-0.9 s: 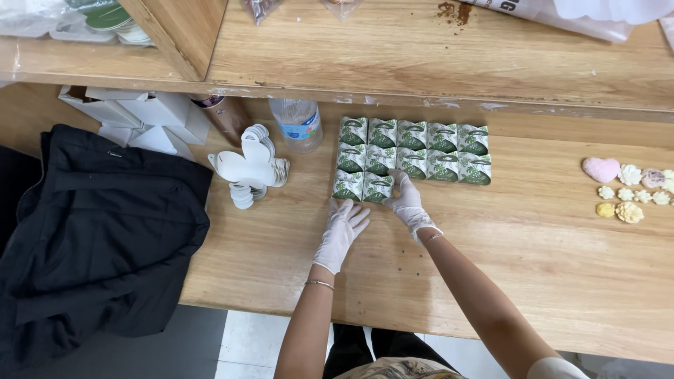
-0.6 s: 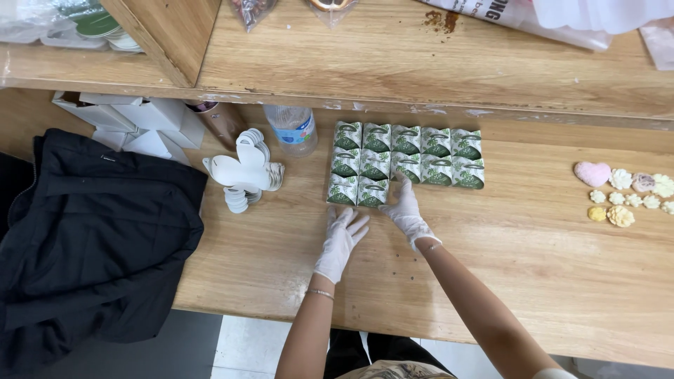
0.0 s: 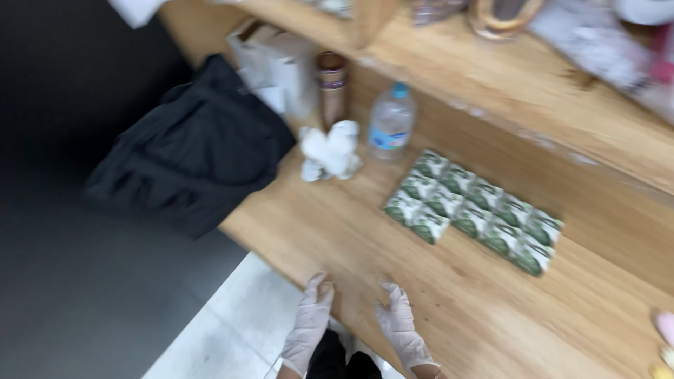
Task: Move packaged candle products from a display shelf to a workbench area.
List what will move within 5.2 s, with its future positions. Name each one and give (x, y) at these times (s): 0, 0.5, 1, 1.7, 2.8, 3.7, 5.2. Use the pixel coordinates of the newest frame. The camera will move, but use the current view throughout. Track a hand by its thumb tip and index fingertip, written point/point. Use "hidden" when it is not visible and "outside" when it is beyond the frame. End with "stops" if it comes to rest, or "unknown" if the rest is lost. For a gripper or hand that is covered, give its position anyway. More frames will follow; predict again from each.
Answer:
left hand: (331, 292)/(324, 275) (269, 345)/(253, 330) outside outside unknown
right hand: (380, 303)/(382, 285) (315, 302)/(309, 291) outside outside unknown

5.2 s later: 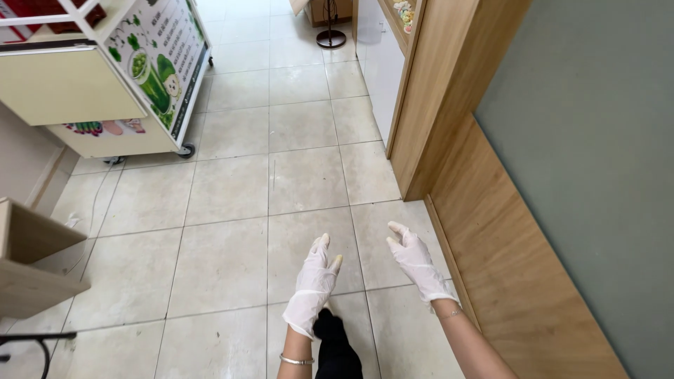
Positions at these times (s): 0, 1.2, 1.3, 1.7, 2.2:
left hand: (337, 258)/(324, 235) (324, 39)/(318, 29) (323, 32)/(318, 23) outside outside
right hand: (389, 240)/(392, 225) (350, 37)/(352, 36) (348, 32)/(350, 31) (339, 1)/(342, 2) outside

